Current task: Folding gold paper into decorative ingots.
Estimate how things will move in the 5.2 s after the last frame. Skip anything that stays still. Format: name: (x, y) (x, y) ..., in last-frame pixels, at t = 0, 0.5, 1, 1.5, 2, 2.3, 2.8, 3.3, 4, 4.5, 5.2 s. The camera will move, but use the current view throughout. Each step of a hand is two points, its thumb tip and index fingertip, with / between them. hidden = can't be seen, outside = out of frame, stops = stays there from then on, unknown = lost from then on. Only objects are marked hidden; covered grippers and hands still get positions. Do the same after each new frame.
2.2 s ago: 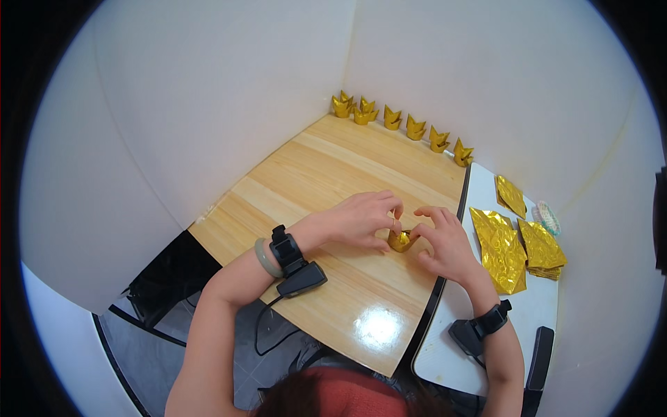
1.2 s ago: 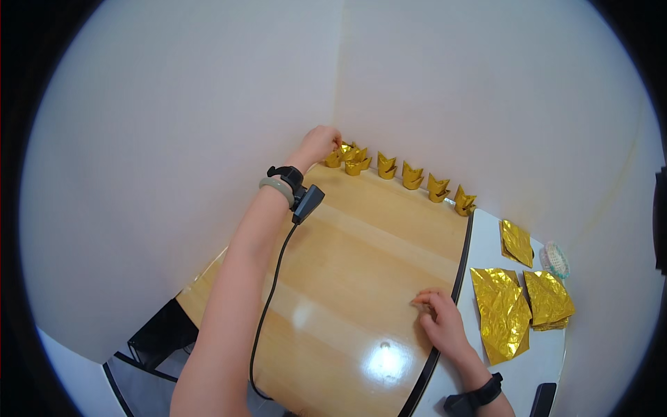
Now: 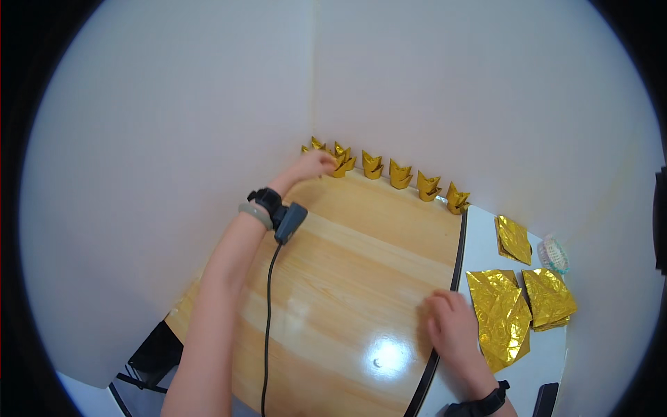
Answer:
gold foil paper sheet: (500, 317) (524, 304) (503, 300) (461, 311) (392, 318) (402, 311) (389, 316) (394, 301) (401, 299) (407, 309) (404, 309)
left hand: (334, 168)/(338, 167) (405, 281)/(407, 277) (395, 293)/(399, 287) (385, 267)/(392, 250) (389, 323)/(394, 283) (386, 328)/(388, 281) (368, 334)/(367, 307) (358, 339)/(381, 287) (379, 302)/(379, 242) (382, 329)/(400, 291) (383, 336)/(394, 290)
right hand: (432, 315)/(436, 304) (490, 294)/(495, 294) (494, 330)/(505, 322) (488, 301)/(482, 282) (393, 317)/(412, 272) (412, 322)/(435, 281) (411, 343)/(412, 304) (427, 319)/(427, 289) (417, 312)/(435, 270) (393, 343)/(404, 294) (419, 318)/(427, 288)

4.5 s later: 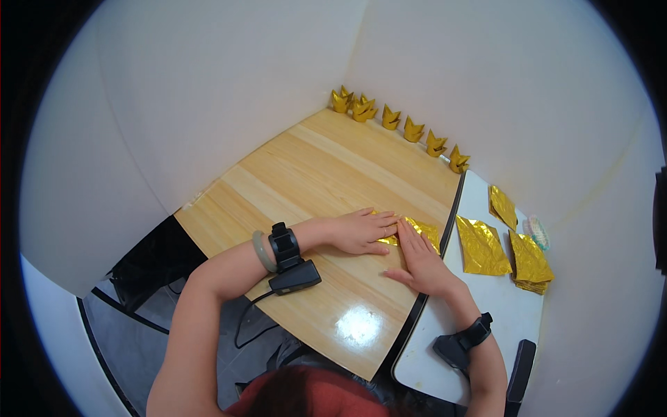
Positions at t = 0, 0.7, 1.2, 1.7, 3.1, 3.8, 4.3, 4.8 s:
gold foil paper sheet: (410, 231) (407, 232) (413, 230) (392, 237) (404, 245) (403, 240) stops
left hand: (383, 253)/(402, 220) (384, 258)/(396, 219) (391, 218)/(394, 213) (373, 224)/(374, 208) (383, 240)/(390, 240) (380, 247)/(396, 252) (380, 244)/(404, 233) (384, 239)/(393, 222)
right hand: (392, 266)/(407, 222) (417, 248)/(427, 221) (434, 226)/(434, 229) (405, 258)/(397, 233) (415, 272)/(402, 248) (409, 251)/(417, 223) (413, 248)/(420, 222) (412, 252)/(418, 239)

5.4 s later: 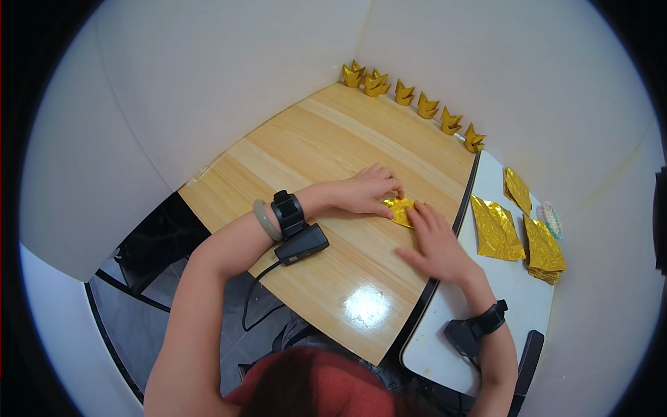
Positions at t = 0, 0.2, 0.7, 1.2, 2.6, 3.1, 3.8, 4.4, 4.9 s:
gold foil paper sheet: (403, 212) (405, 213) (411, 209) (405, 214) (409, 214) (398, 216) (420, 226) (418, 231) (409, 225)
left hand: (388, 218)/(401, 199) (387, 217)/(405, 195) (387, 218)/(404, 191) (390, 227)/(400, 208) (400, 200)/(397, 191) (396, 216)/(401, 211) (395, 220)/(410, 219) (400, 228)/(411, 230) (398, 224)/(414, 220)
right hand: (405, 246)/(416, 212) (398, 259)/(417, 210) (418, 233)/(446, 194) (416, 237)/(421, 210) (421, 218)/(423, 211) (392, 254)/(408, 205) (427, 254)/(433, 217) (436, 230)/(440, 213) (423, 229)/(430, 210)

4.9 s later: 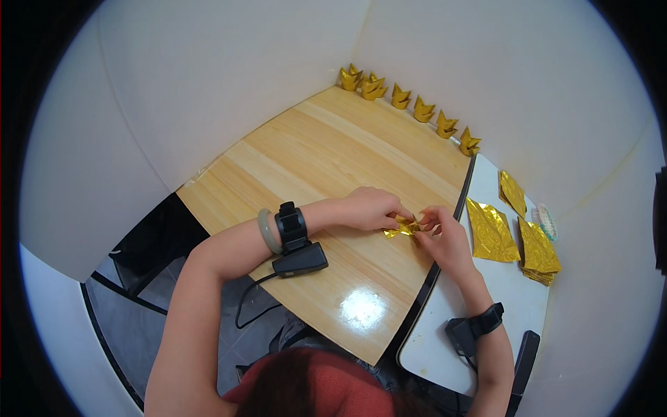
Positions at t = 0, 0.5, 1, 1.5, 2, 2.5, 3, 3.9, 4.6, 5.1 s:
gold foil paper sheet: (405, 227) (399, 225) (402, 229) (418, 215) (401, 230) (405, 228) (408, 228) (397, 227) (399, 227) (413, 222)
left hand: (395, 226)/(411, 223) (399, 221)/(406, 216) (400, 227)/(403, 214) (412, 210)/(412, 206) (387, 223)/(393, 224) (385, 230)/(393, 225) (386, 230)/(397, 226) (386, 228)/(398, 220) (386, 226)/(400, 219) (407, 229)/(412, 220)
right hand: (420, 232)/(426, 212) (416, 237)/(418, 229) (412, 233)/(422, 223) (418, 222)/(425, 209) (421, 243)/(414, 229) (417, 240)/(417, 208) (426, 239)/(432, 214) (416, 237)/(411, 230) (412, 234)/(418, 213) (423, 218)/(418, 227)

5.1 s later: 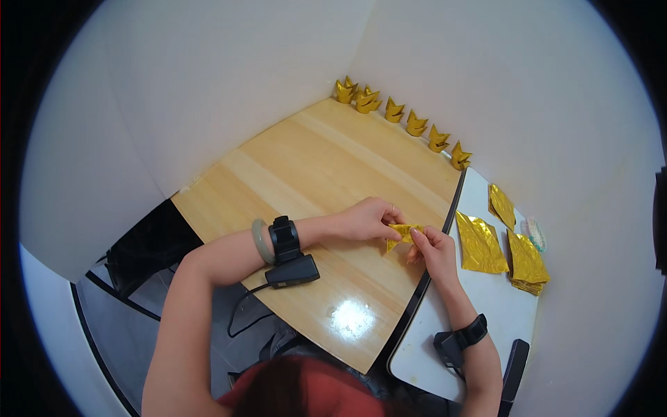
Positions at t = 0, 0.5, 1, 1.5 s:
gold foil paper sheet: (403, 235) (405, 235) (412, 232) (419, 222)
left hand: (397, 241)/(403, 232) (401, 233)/(401, 224) (406, 227)/(407, 224) (407, 215)/(413, 212)
right hand: (413, 231)/(408, 239) (418, 227)/(416, 231) (434, 218)/(420, 217) (432, 224)/(416, 219)

